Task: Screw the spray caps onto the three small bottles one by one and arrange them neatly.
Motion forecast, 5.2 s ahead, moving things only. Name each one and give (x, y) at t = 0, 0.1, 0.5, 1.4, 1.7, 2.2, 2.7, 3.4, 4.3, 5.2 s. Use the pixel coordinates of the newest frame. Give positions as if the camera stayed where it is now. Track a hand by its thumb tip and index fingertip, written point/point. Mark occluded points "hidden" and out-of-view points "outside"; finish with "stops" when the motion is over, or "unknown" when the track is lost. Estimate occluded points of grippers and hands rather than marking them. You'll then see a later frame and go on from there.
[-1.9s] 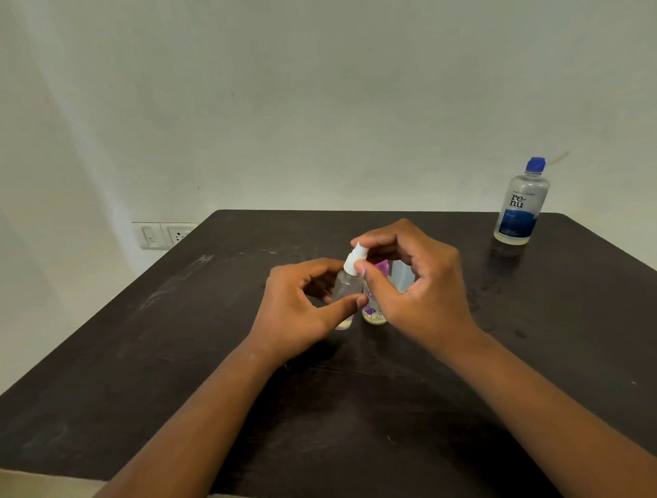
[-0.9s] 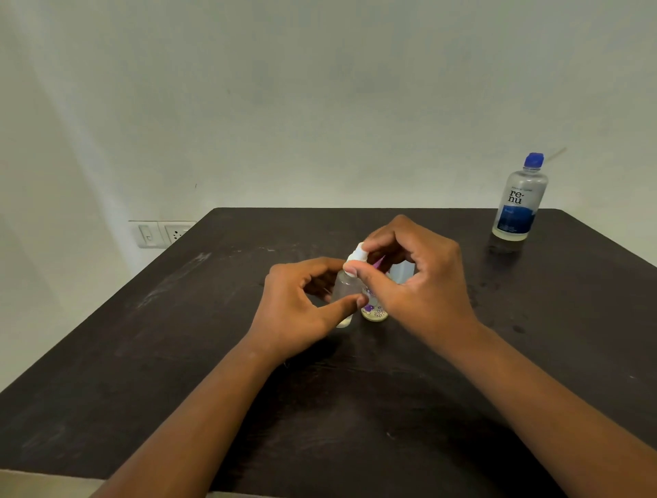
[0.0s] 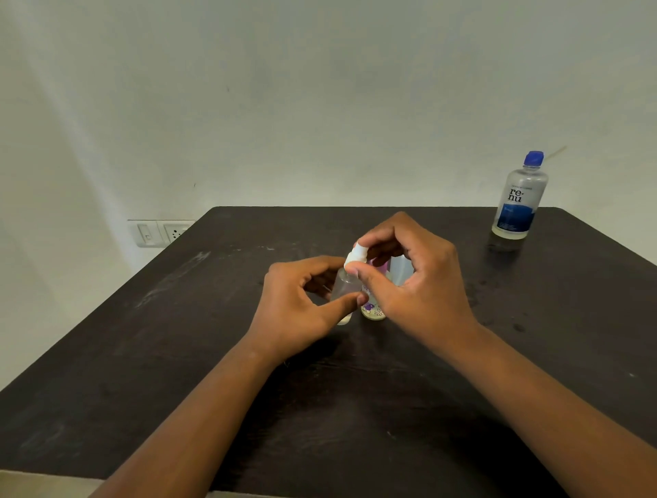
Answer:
left hand: (360, 294)/(356, 262) (361, 293)/(356, 260) (360, 294)/(355, 261) (359, 290)/(356, 253) (357, 289)/(355, 251) (359, 287)/(356, 251) (361, 287)/(359, 248) (359, 286)/(356, 248) (359, 284)/(354, 249) (360, 287)/(359, 252)

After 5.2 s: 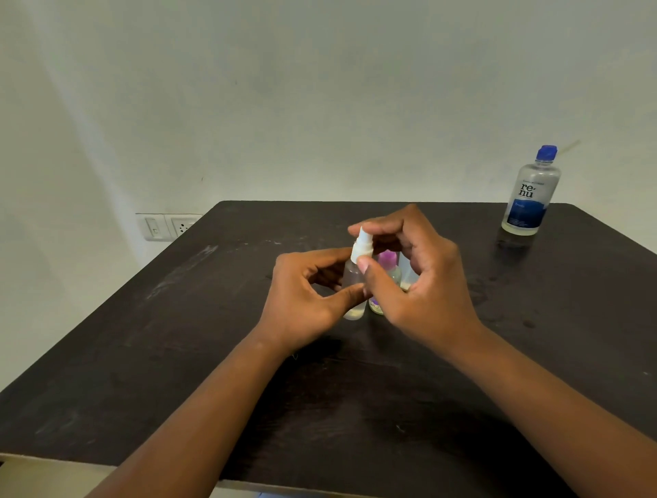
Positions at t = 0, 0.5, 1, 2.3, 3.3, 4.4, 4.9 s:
small spray bottle with white cap: (355, 276) (356, 276) (356, 277) (355, 273) (361, 277) (354, 266) (332, 256)
left hand: (370, 281)/(370, 246) (371, 279)/(371, 245) (372, 279)/(367, 247) (370, 278)/(363, 247) (374, 281)/(365, 248) (372, 273)/(358, 238) (343, 252)/(325, 233)
right hand: (360, 257)/(368, 235) (361, 256)/(370, 235) (360, 256)/(370, 234) (362, 261)/(374, 241) (350, 256)/(385, 234) (358, 235)/(387, 218) (366, 254)/(393, 237)

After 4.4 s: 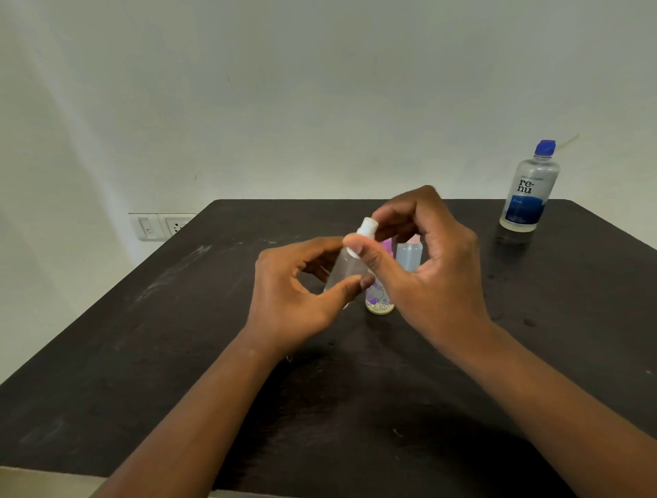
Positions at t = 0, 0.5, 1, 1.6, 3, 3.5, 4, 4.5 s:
small spray bottle with white cap: (349, 266) (327, 256) (327, 261) (277, 217) (283, 195) stops
small spray bottle with purple cap: (380, 284) (380, 284) (377, 272) (302, 204) (309, 193) stops
small spray bottle with pink cap: (410, 257) (410, 257) (410, 257) (410, 257) (410, 257) (410, 257) (410, 257) (421, 243)
left hand: (367, 272)/(353, 236) (337, 251)/(320, 232) (339, 259)/(326, 241) (287, 216)/(278, 205) (288, 199)/(279, 188) (293, 212)/(270, 185) (383, 291)/(379, 252) (405, 295)/(385, 263)
right hand: (352, 234)/(382, 216) (362, 253)/(390, 235) (358, 280)/(379, 262) (292, 212)/(308, 205) (307, 182)/(311, 187) (317, 182)/(321, 165) (398, 225)/(418, 196) (400, 265)/(413, 243)

